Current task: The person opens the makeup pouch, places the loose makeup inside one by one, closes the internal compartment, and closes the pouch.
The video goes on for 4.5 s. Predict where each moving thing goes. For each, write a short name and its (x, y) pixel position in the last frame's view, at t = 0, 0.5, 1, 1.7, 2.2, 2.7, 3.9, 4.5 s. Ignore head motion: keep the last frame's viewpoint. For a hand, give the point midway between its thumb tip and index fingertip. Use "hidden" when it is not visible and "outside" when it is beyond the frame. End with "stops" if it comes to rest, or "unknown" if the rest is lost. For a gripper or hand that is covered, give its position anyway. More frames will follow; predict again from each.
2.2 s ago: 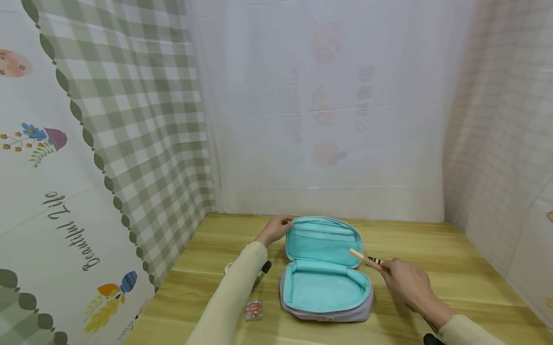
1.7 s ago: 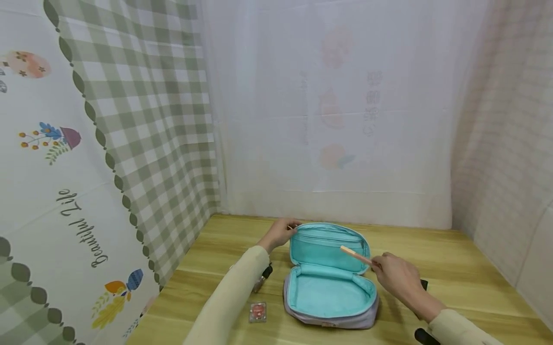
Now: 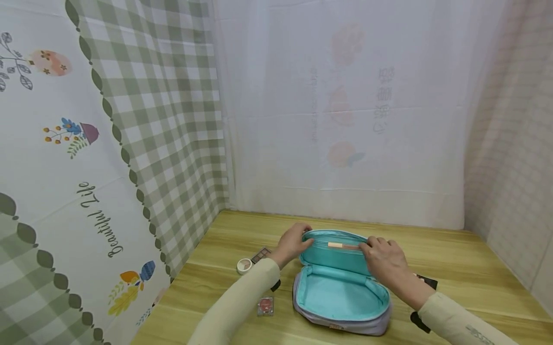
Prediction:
pink makeup stick with cream cap: (348, 247) (350, 246) (349, 245) (348, 245) (348, 245) (345, 248) (336, 248) (332, 253)
right hand: (370, 252) (372, 251) (370, 251) (370, 252) (370, 250) (366, 252) (354, 251) (347, 256)

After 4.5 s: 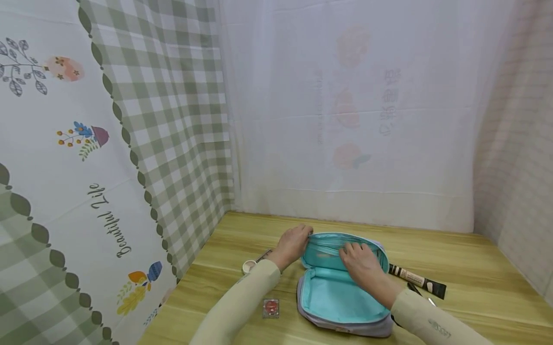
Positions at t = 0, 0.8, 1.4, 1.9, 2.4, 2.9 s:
pink makeup stick with cream cap: (337, 256) (338, 265) stops
right hand: (352, 259) (359, 268) (358, 265) (360, 270) (378, 278) (419, 284)

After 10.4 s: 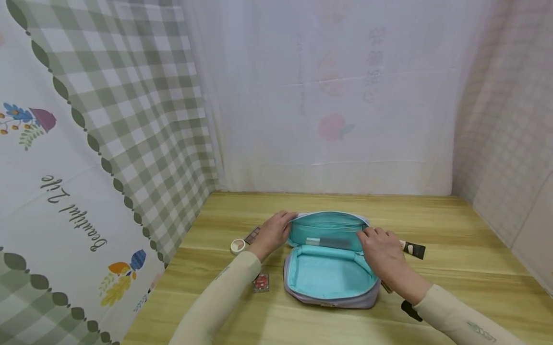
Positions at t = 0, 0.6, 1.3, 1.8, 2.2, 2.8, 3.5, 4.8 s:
copper makeup pen with black cap: (385, 286) (385, 286) (382, 269) (384, 263) (394, 247) (378, 237) (351, 227) (333, 229)
right hand: (369, 240) (392, 268) (396, 278) (400, 270) (409, 258) (390, 243) (366, 231) (342, 232)

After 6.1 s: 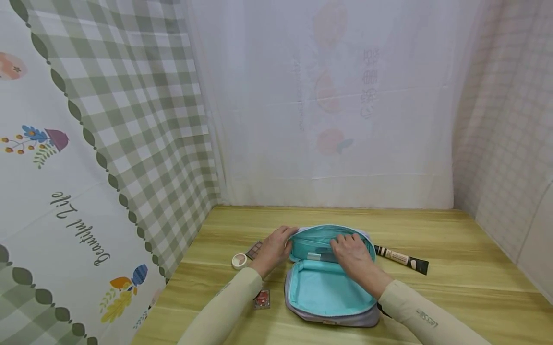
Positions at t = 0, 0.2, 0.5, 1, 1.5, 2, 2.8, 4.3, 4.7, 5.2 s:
left hand: (301, 236) (301, 237) (301, 237) (301, 238) (302, 238) (301, 239) (300, 250) (304, 290) stops
right hand: (345, 251) (345, 249) (346, 245) (366, 229) (368, 235) (369, 233) (369, 238) (408, 251) (413, 261) (415, 260)

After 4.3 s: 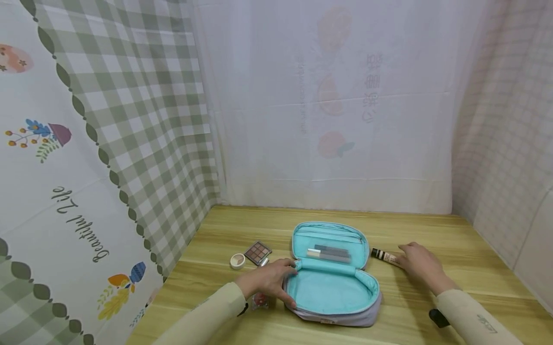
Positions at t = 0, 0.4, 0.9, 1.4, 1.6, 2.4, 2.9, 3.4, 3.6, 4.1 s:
beige and black cosmetic tube: (396, 260) (398, 261) (399, 261) (391, 248) (384, 248) (356, 257) (343, 271) (337, 277) stops
right hand: (406, 255) (411, 266) (413, 265) (403, 254) (396, 253) (368, 262) (355, 274) (348, 280) stops

